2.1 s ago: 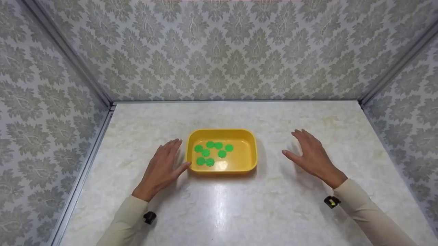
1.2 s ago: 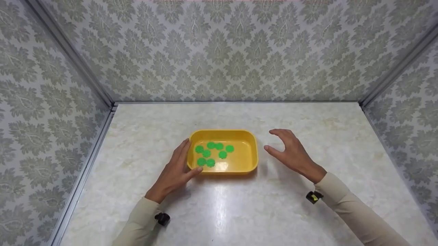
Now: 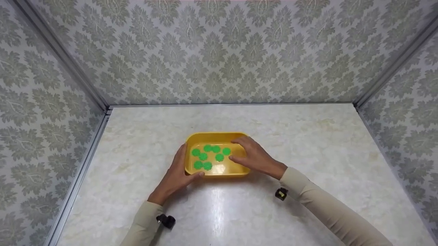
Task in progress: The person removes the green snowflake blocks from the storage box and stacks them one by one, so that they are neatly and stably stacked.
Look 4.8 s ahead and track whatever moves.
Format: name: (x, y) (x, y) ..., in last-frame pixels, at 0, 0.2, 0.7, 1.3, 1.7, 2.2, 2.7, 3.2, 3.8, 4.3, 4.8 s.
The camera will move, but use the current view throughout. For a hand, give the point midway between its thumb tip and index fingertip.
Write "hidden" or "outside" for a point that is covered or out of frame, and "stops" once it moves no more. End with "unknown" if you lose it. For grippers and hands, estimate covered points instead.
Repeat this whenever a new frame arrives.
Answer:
green snowflake block: (227, 152) (227, 152) (227, 152) (227, 152) (225, 153) (225, 153) (225, 153) (226, 151) (244, 142) (268, 139) (282, 148)
right hand: (226, 148) (224, 148) (219, 152) (224, 154) (221, 154) (221, 153) (221, 154) (222, 151) (238, 142) (262, 138) (276, 147)

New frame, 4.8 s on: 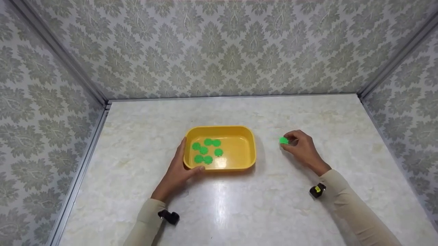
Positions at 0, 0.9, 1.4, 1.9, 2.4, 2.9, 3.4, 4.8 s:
green snowflake block: (283, 141) (281, 160) (280, 162) (280, 162) (283, 162) (294, 155) stops
right hand: (277, 140) (275, 159) (273, 161) (274, 159) (278, 162) (288, 155) (288, 152) (243, 138)

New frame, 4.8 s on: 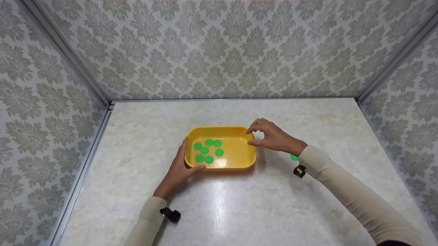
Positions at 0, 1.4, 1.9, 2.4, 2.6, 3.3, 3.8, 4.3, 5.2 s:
green snowflake block: (219, 152) (219, 152) (219, 152) (219, 152) (219, 152) (219, 154) (218, 153) (222, 150) (235, 150)
right hand: (243, 139) (224, 144) (219, 148) (217, 154) (218, 155) (214, 154) (215, 154) (218, 151) (232, 152)

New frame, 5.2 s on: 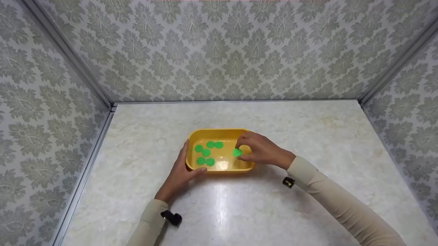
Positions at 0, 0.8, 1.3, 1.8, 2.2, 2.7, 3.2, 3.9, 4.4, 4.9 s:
green snowflake block: (237, 153) (252, 146) (260, 146) (269, 147) (276, 149) (286, 153) (294, 155) (297, 158) stops
right hand: (233, 154) (246, 148) (256, 147) (264, 149) (271, 151) (280, 153) (289, 154) (292, 157) stops

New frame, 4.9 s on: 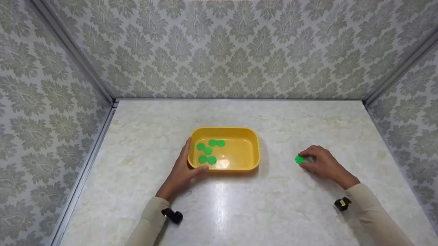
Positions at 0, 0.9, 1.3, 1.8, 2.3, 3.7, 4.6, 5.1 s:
right hand: (294, 158) (293, 154) (289, 148) (278, 145) (270, 143) (253, 140) (234, 144) (223, 150)

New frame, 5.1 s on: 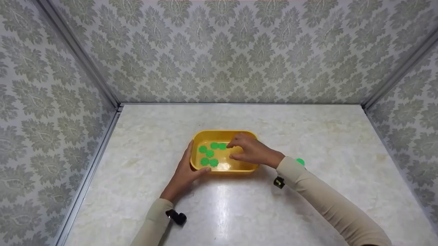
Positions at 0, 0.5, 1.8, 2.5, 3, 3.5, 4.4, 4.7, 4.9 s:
green snowflake block: (214, 163) (214, 163) (213, 162) (213, 162) (217, 159) (221, 156) (237, 149) (243, 144) (247, 144)
right hand: (225, 152) (217, 156) (209, 164) (212, 164) (213, 159) (218, 157) (232, 150) (238, 146) (242, 145)

